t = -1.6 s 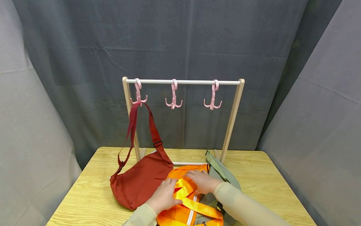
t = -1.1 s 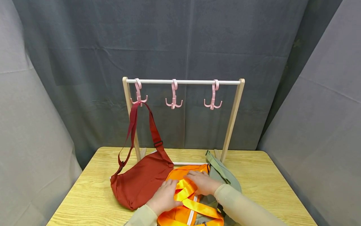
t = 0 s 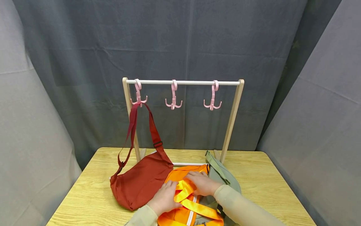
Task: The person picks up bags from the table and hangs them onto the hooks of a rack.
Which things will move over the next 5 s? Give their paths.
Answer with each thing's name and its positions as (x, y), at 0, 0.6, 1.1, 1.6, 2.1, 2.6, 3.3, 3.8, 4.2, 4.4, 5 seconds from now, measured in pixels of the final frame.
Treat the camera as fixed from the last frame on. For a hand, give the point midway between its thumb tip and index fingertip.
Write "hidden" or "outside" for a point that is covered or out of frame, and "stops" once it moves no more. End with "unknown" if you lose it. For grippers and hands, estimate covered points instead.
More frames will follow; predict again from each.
left hand: (186, 192) (183, 193) (183, 194) (183, 193) (183, 192) (183, 192) (183, 190) (185, 189) (185, 186) (185, 184) (185, 181)
right hand: (193, 185) (193, 186) (194, 187) (193, 185) (193, 183) (192, 182) (189, 187) (187, 187) (188, 183) (189, 181) (192, 174)

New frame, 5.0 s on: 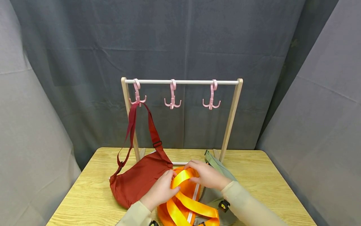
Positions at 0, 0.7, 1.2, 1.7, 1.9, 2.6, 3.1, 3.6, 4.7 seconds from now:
left hand: (184, 181) (185, 181) (184, 177) (184, 174) (185, 173) (185, 166) (186, 164) (185, 166) (179, 166)
right hand: (192, 174) (196, 169) (198, 167) (199, 165) (199, 164) (200, 160) (200, 159) (200, 157) (203, 158)

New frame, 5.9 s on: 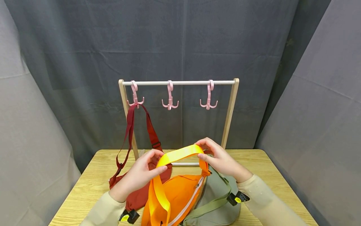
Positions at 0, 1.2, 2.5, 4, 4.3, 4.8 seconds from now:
left hand: (172, 161) (168, 150) (166, 141) (165, 127) (165, 124) (165, 121)
right hand: (201, 150) (199, 147) (195, 140) (193, 126) (192, 124) (189, 121)

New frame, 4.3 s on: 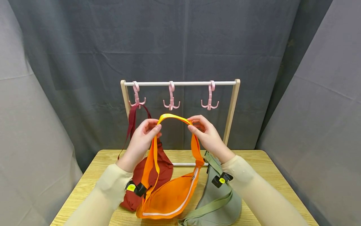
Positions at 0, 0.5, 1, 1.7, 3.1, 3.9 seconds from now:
left hand: (166, 124) (166, 121) (166, 118) (168, 115) (169, 112) (169, 111)
right hand: (193, 124) (191, 121) (189, 118) (187, 116) stops

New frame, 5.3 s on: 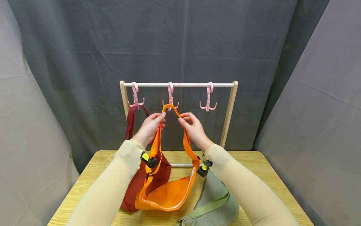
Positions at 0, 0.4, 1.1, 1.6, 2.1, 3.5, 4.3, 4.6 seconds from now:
orange shoulder bag: (169, 191) (169, 192) (169, 192) (170, 191) (172, 189) (176, 186) stops
left hand: (170, 114) (171, 114) (170, 116) (170, 117) (171, 120) (169, 122) (165, 126) (165, 128)
right hand: (185, 118) (184, 118) (184, 119) (184, 121) (184, 123) (188, 126) (195, 127) (198, 128)

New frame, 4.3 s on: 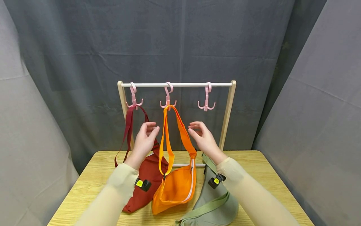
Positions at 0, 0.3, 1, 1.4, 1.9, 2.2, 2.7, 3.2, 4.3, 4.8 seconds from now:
left hand: (163, 126) (164, 128) (165, 139) (168, 147) (169, 155) (171, 160) (180, 169) (193, 181) (209, 201) (210, 207)
right hand: (194, 127) (197, 128) (201, 138) (204, 145) (208, 151) (211, 154) (213, 160) (214, 164) (213, 178) (214, 184)

